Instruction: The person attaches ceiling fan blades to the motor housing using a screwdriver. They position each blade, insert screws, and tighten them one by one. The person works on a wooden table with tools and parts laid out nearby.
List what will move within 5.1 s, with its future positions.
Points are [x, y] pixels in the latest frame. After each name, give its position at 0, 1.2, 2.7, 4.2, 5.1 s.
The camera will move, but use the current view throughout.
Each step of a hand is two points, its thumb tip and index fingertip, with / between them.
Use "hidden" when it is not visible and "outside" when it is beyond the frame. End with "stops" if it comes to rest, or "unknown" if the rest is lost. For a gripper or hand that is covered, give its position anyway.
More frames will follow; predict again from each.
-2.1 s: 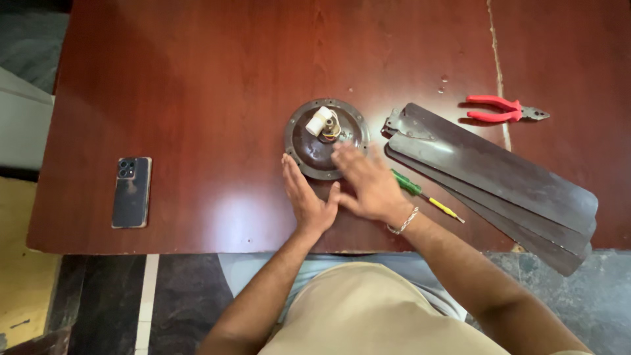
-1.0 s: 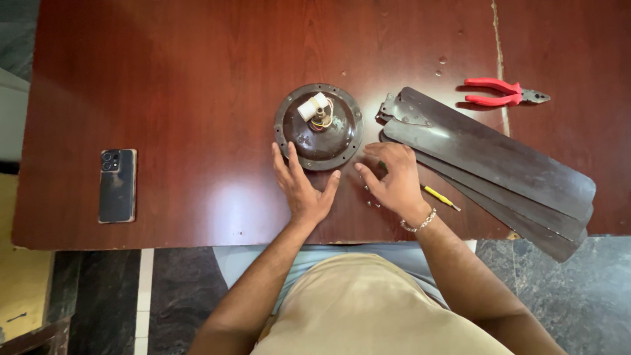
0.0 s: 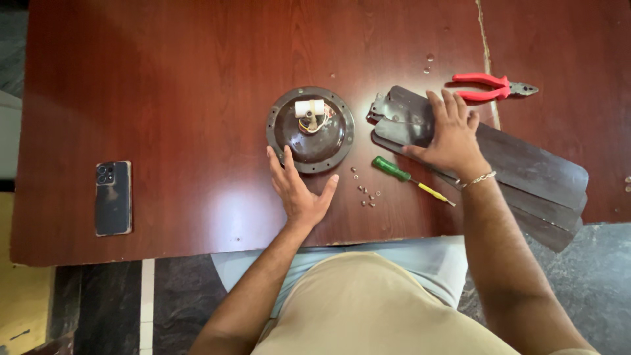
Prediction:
dark metal fan blade: [483, 148] [464, 145] [458, 145] stops
left hand: [335, 178]/[285, 147] [330, 173]/[279, 143] [350, 197]/[341, 165] [353, 200]/[340, 159] [353, 200]/[340, 160]
right hand: [404, 152]/[432, 91] [411, 174]/[398, 118] [357, 176]/[351, 167] [353, 143]/[351, 137] [355, 143]/[352, 139]

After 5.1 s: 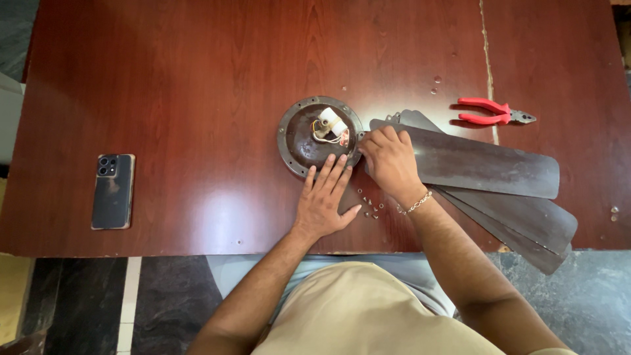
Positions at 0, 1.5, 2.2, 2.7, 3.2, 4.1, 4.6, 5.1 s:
green and yellow screwdriver: hidden hidden hidden hidden [407, 186] [391, 130] stops
right hand: [363, 151]/[361, 147] [357, 148]/[364, 147] [358, 151]/[367, 150] [372, 144]/[383, 134] [399, 199]/[410, 186] [394, 138]/[432, 108] [387, 133]/[429, 109] [383, 129]/[425, 105]

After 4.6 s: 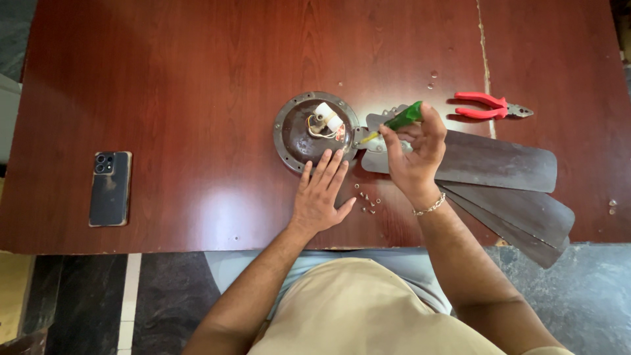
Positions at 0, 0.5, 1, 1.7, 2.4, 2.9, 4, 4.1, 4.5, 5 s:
green and yellow screwdriver: [385, 126] [383, 125] [379, 128] [378, 128] [376, 129] [373, 128] [372, 129] [371, 132] [378, 132] [371, 130]
right hand: [383, 129]/[425, 104] [379, 125]/[421, 100] [371, 129]/[405, 107] [369, 129]/[402, 108] [369, 131]/[402, 111] [378, 124]/[395, 108] [382, 130]/[391, 115] [375, 127]/[384, 118] [380, 128]/[402, 114] [376, 128]/[385, 116]

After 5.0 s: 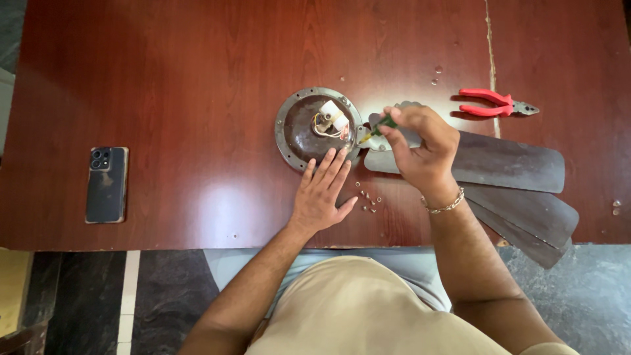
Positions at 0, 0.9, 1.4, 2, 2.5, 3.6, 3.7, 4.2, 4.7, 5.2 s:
green and yellow screwdriver: [378, 128] [381, 127] [403, 174] [400, 188] stops
small metal screw: hidden hidden hidden hidden [372, 197] [365, 125] stops
left hand: [353, 200]/[347, 161] [355, 200]/[346, 159] [355, 199]/[347, 159] [355, 199]/[351, 162] [357, 202]/[360, 185] [357, 197]/[350, 168] [357, 198]/[350, 168] [357, 198]/[350, 166] [356, 199]/[348, 164] [356, 199]/[344, 157]
right hand: [382, 126]/[392, 114] [384, 122]/[402, 105] [420, 185]/[449, 180] [408, 201]/[413, 193] [377, 205]/[374, 198] [371, 130]/[368, 125] stops

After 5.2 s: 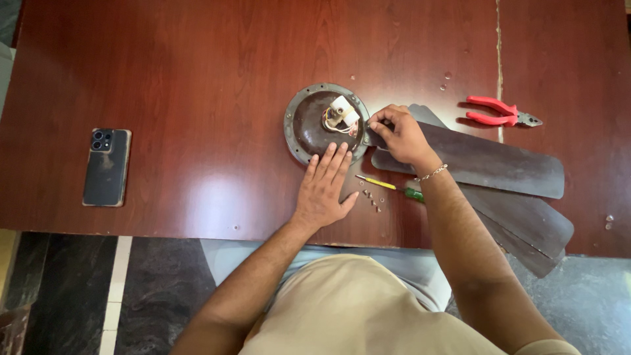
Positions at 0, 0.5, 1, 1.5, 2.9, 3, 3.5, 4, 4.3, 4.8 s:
right hand: [373, 125]/[373, 124] [375, 126]/[377, 124] [373, 126]/[375, 124] [373, 128]/[373, 124] [389, 180]/[379, 116] [388, 180]/[379, 116] [388, 177]/[376, 117] [385, 179]/[379, 118] [382, 182]/[379, 118] [370, 131]/[370, 127]

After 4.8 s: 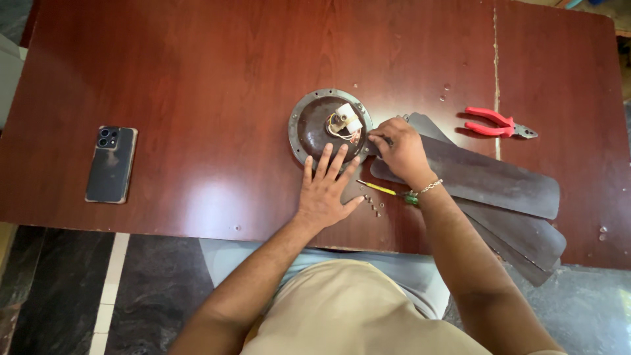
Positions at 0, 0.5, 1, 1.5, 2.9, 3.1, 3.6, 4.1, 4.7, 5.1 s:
green and yellow screwdriver: [400, 195] [400, 195] [400, 195] [400, 195] [415, 144] [424, 137] [406, 125] [405, 125] [399, 119] [400, 117]
right hand: [372, 137]/[373, 133] [368, 134]/[376, 134] [370, 139]/[378, 134] [373, 151]/[387, 142] [431, 154]/[444, 142] [443, 134]/[479, 118] [420, 121]/[448, 111] [418, 120]/[444, 110] [409, 110]/[428, 106] [411, 106]/[423, 94]

